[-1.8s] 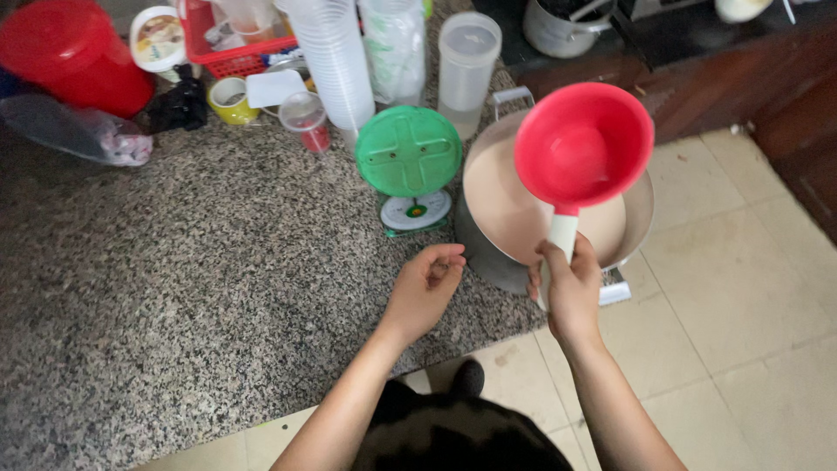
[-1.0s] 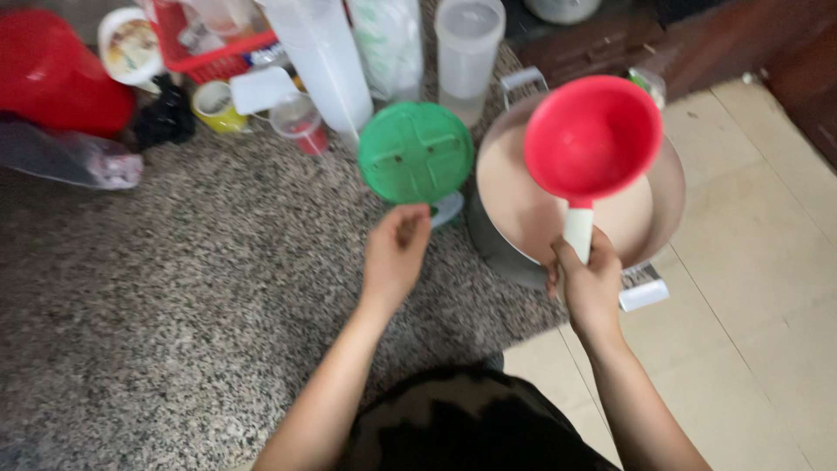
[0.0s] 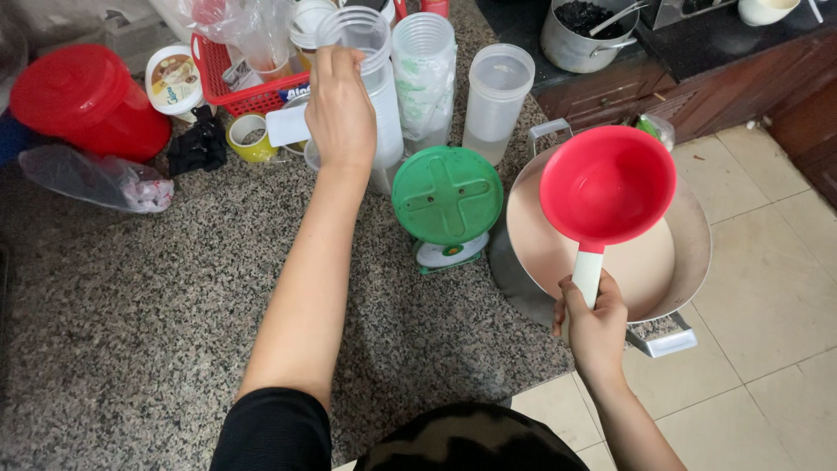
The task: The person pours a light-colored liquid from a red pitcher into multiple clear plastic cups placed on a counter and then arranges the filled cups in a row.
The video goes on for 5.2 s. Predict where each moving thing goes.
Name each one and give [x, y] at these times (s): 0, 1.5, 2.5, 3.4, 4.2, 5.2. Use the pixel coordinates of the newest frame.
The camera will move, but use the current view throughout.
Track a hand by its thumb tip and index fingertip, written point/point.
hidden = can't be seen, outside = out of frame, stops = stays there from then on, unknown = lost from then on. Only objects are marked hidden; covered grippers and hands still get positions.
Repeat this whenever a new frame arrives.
red plastic pitcher with white handle: [607, 188] [590, 184] [610, 197] [621, 207] [584, 103] [557, 107]
clear plastic cup: [356, 52] [364, 244] [376, 195] [456, 163] [469, 164] [471, 166]
clear plastic cup: [358, 65] [366, 253] [362, 246] stops
clear plastic cup: [361, 77] [370, 261] hidden [367, 250] stops
left hand: [354, 63]/[355, 55] [359, 258]/[359, 249] [376, 235]/[371, 227] [457, 191]/[442, 173] [473, 191]/[431, 148] [466, 205]/[426, 162]
right hand: [565, 280]/[569, 278] [554, 279]/[557, 274] [621, 294]/[634, 249] [657, 301]/[645, 281] [592, 254]/[588, 201] [559, 252]/[565, 189]

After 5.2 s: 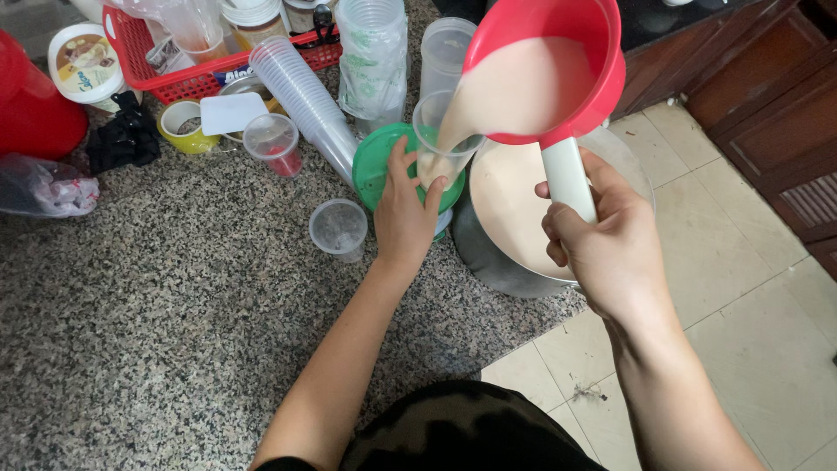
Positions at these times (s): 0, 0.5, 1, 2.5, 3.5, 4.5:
red plastic pitcher with white handle: [543, 68] [545, 67] [546, 68] [529, 75] [531, 71] [526, 68]
left hand: [444, 179]/[400, 137] [437, 184]/[400, 140] [417, 188]/[397, 145] [425, 196]/[396, 147] stops
right hand: [552, 212]/[551, 151] [551, 210]/[554, 147] [548, 210]/[553, 144] [534, 205]/[538, 135] [535, 204]/[541, 132] [533, 199]/[533, 139]

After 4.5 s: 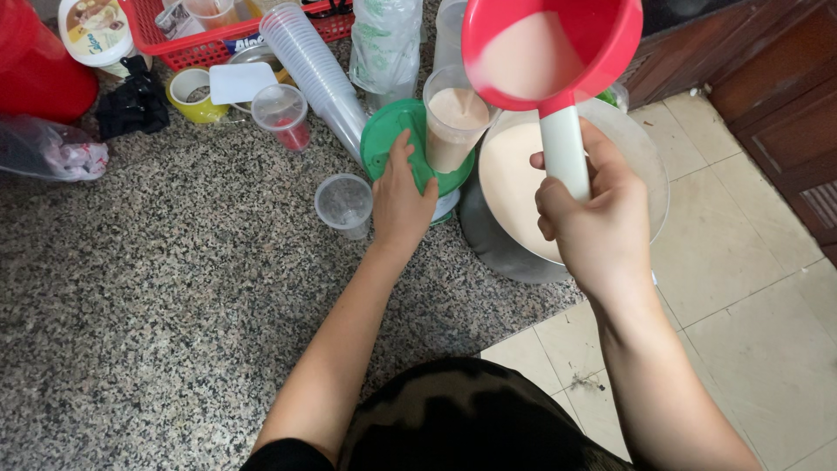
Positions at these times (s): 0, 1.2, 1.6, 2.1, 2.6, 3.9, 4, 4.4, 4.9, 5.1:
red plastic pitcher with white handle: [551, 42] [540, 164] stops
clear plastic cup: [456, 119] [349, 143] [215, 240] [71, 252] outside [11, 215] stops
clear plastic cup: [345, 204] [345, 204] [345, 204] [345, 204] [345, 204] [345, 204] [345, 204] [336, 205] [326, 200] [327, 199]
clear plastic cup: [348, 212] [348, 212] [348, 212] [348, 212] [348, 212] [348, 212] [348, 212] [331, 210] [311, 198] [306, 196]
tall stack of clear plastic cups: [314, 80] [314, 80] [314, 80] [314, 80] [314, 80] [282, 69] [302, 78] [321, 87] [289, 55] [296, 55]
left hand: [435, 182]/[404, 131] [389, 160]/[276, 104] [254, 247]/[132, 228] [105, 246]/[0, 262] [41, 210]/outside [328, 238]/[312, 207] [326, 232]/[306, 202] [340, 213]/[314, 193] [338, 203]/[310, 188] [339, 203]/[307, 186]
right hand: [547, 184]/[552, 121] [500, 195]/[502, 195] [459, 234]/[451, 225] [245, 292]/[249, 275] [228, 296]/[232, 277] [290, 101]/[297, 62] [296, 76]/[301, 35] [287, 78]/[326, 10] [277, 70]/outside [284, 72]/[340, 4]

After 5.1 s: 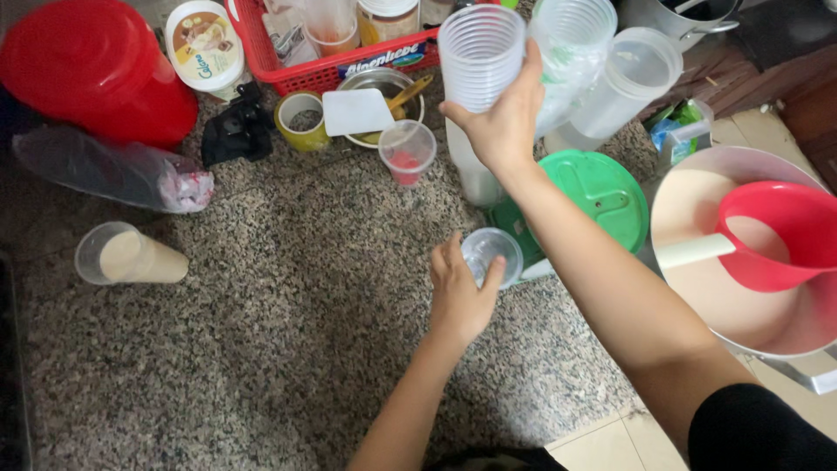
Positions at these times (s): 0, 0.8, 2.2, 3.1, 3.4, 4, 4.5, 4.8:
red plastic pitcher with white handle: [779, 235] [779, 235] [833, 251] [748, 250] [781, 256] outside outside outside
clear plastic cup: [489, 258] [500, 266] [496, 266] [614, 209] [684, 199] [709, 197] [694, 192] [691, 195]
clear plastic cup: [487, 263] [504, 277] [595, 316] stops
tall stack of clear plastic cups: [479, 98] [488, 131] [497, 134] stops
left hand: [501, 262]/[452, 234] [502, 275]/[462, 242] [463, 264]/[450, 257] [556, 223]/[547, 214] [632, 204]/[623, 198] [678, 192]/[650, 202] [668, 189]/[644, 202] [672, 189]/[640, 199]
right hand: [446, 110]/[535, 43] [454, 164]/[559, 88] [736, 278]/[739, 253] [779, 336]/[768, 300] [824, 342]/[804, 325] outside outside outside

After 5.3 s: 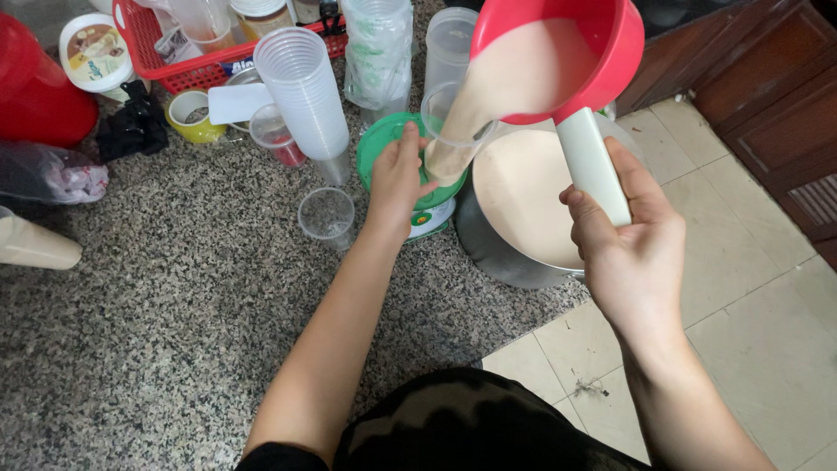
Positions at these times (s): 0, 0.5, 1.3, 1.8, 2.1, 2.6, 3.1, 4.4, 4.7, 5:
red plastic pitcher with white handle: [555, 55] [554, 55] [550, 54] [545, 52] [543, 56] [544, 54] [594, 93] [553, 157] [569, 143] [569, 135]
clear plastic cup: [455, 132] [454, 134] [454, 134] [454, 134] [454, 134] [454, 134] [454, 125] [495, 132] [478, 126] [459, 124]
left hand: [408, 127]/[430, 147] [405, 135]/[423, 146] [410, 138]/[421, 146] [409, 139]/[418, 144] [409, 139]/[416, 144] [421, 151]/[416, 141] [478, 160]/[410, 102] [483, 172]/[482, 90] [492, 162]/[462, 86] [479, 156]/[436, 88]
right hand: [573, 198]/[598, 137] [567, 193]/[591, 130] [561, 191]/[590, 132] [557, 195]/[587, 137] [559, 197]/[588, 137] [574, 191]/[593, 135] [620, 210]/[613, 186] [582, 259]/[575, 229] [599, 255]/[591, 223] [604, 246]/[594, 216]

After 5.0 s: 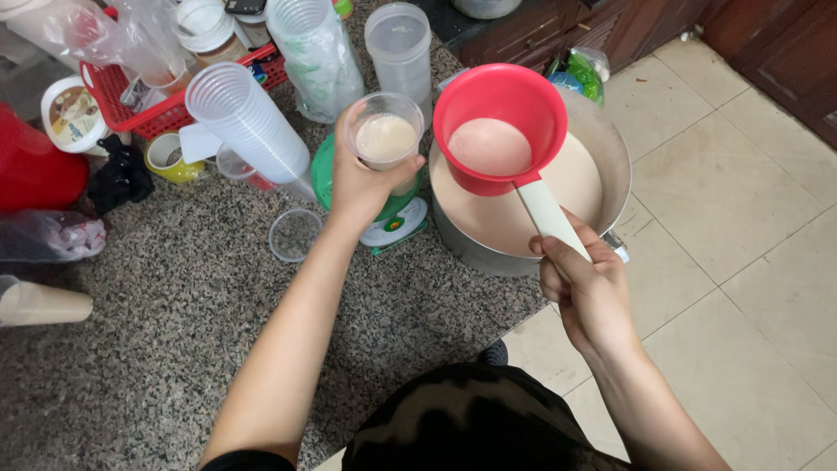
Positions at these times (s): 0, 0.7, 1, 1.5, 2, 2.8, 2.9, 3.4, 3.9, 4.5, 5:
red plastic pitcher with white handle: [500, 128] [495, 125] [495, 127] [488, 120] [346, 146] [204, 186] [212, 191] [232, 191] [233, 197] [418, 87] [435, 59]
clear plastic cup: [387, 135] [387, 133] [384, 132] [324, 166] [120, 314] [19, 342] [31, 338] [41, 346] stops
clear plastic cup: [297, 235] [297, 235] [297, 235] [297, 235] [297, 235] [297, 235] [297, 235] [297, 235] [274, 242] [331, 152] [369, 137]
left hand: [420, 162]/[364, 101] [422, 176]/[358, 124] [424, 163]/[349, 113] [376, 183]/[256, 143] [164, 297]/[61, 329] [60, 323]/outside [74, 319]/[0, 365] [305, 281]/[260, 257] [307, 251]/[257, 224] [366, 180]/[292, 130] [406, 163]/[342, 118]
right hand: [551, 240]/[542, 208] [544, 234]/[537, 201] [542, 237]/[536, 204] [501, 236]/[508, 209] [392, 253]/[394, 244] [250, 299]/[258, 274] [253, 299]/[263, 276] [273, 305]/[283, 273] [287, 322]/[304, 279] [486, 251]/[488, 205] [502, 230]/[519, 172]

